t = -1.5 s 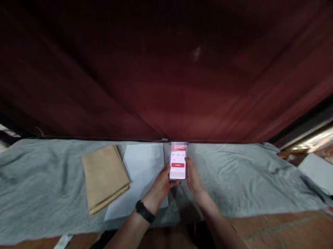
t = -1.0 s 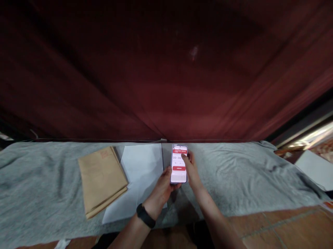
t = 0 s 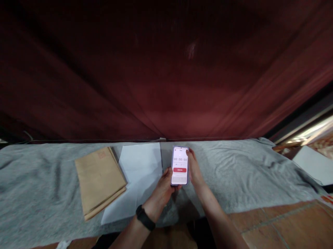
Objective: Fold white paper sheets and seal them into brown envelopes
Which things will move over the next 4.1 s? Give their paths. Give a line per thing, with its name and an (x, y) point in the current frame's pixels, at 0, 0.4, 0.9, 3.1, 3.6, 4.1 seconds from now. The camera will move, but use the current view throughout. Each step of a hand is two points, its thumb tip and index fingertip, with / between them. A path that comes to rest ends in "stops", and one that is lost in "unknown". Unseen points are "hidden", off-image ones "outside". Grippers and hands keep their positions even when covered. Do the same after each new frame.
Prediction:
left hand: (174, 166)/(177, 170) (173, 166)/(175, 167) (174, 165)/(175, 166) (166, 173)/(165, 162) (177, 192)/(183, 182) (174, 189)/(181, 180)
right hand: (187, 151)/(185, 149) (186, 153)/(182, 154) (186, 157)/(181, 160) unknown

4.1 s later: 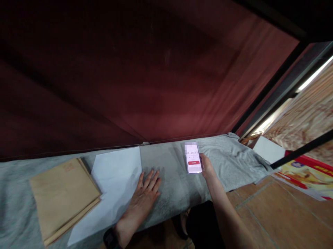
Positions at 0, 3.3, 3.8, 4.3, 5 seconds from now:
white paper sheet: (116, 187) (122, 186) (126, 183) hidden hidden
stack of white paper: hidden hidden (93, 207) (113, 187) (121, 186)
stack of brown envelopes: (63, 199) (72, 190) (69, 191) stops
left hand: (154, 191)/(161, 181) (58, 192)/(42, 185) (92, 181)/(85, 169) (142, 212)/(145, 181) (155, 206)/(159, 185)

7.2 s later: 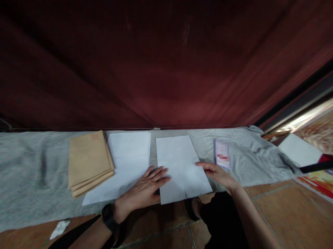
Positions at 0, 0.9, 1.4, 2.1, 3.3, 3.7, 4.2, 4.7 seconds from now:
white paper sheet: (180, 167) (176, 158) (178, 153) (178, 152) (176, 155) stops
left hand: (158, 194)/(171, 179) (160, 169)/(158, 175) (163, 159)/(158, 163) (163, 158)/(159, 161) (160, 157)/(160, 152) (175, 159)/(178, 147) (172, 156)/(172, 147) (169, 156)/(165, 146)
right hand: (203, 174)/(196, 167) (196, 167)/(195, 172) (195, 159)/(197, 165) (194, 159)/(195, 163) (187, 157)/(185, 150) (174, 150)/(173, 144) (175, 152)/(176, 146) (187, 154)/(193, 147)

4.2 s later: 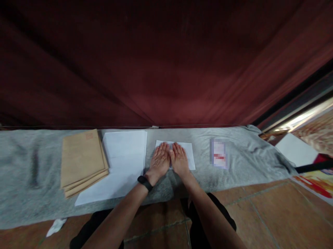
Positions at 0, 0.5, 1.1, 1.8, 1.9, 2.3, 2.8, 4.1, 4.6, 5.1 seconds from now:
left hand: (168, 156)/(169, 146) (165, 155)/(161, 145) (170, 161)/(171, 150) (166, 161)/(162, 149) (166, 161)/(162, 150) (178, 171)/(176, 157) (176, 171)/(172, 156) (173, 164)/(170, 151) (172, 163)/(170, 151) (170, 161)/(170, 150)
right hand: (171, 152)/(172, 145) (184, 154)/(190, 146) (169, 158)/(169, 148) (184, 156)/(189, 147) (186, 155)/(190, 147) (177, 158)/(176, 149) (188, 155)/(191, 146) (186, 152)/(189, 144) (178, 154)/(179, 145) (174, 153)/(175, 145)

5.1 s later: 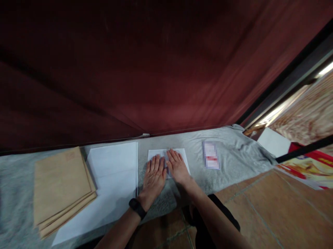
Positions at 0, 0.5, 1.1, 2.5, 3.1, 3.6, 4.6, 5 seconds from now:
white paper sheet: (168, 163) (167, 163) (167, 163) (167, 163) (167, 164) (168, 164) (170, 168) (170, 170)
left hand: (164, 171)/(163, 159) (164, 169)/(160, 158) (166, 168)/(162, 156) (166, 175)/(162, 162) (167, 176)/(162, 162) (167, 174)/(163, 162) (157, 167)/(154, 155) (157, 170)/(160, 161)
right hand: (168, 162)/(168, 152) (175, 160)/(176, 150) (178, 159)/(181, 150) (177, 161)/(179, 151) (169, 149)/(170, 147) (168, 151)/(169, 151) (182, 164)/(183, 167) (170, 169)/(168, 160)

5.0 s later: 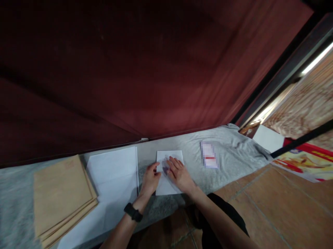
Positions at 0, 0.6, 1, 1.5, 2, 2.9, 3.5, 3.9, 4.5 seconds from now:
left hand: (158, 173)/(160, 164) (173, 169)/(169, 158) (169, 170)/(162, 159) (171, 181)/(169, 168) (165, 184)/(161, 170) (169, 162)/(167, 154) (169, 192)/(170, 174) (164, 200)/(172, 185) (159, 192)/(168, 184)
right hand: (170, 171)/(167, 162) (168, 174)/(166, 161) (177, 167)/(178, 157) (172, 171)/(172, 160) (174, 174)/(174, 162) (173, 179)/(172, 166) (178, 179)/(176, 166) (176, 182)/(174, 169) (179, 179)/(174, 169)

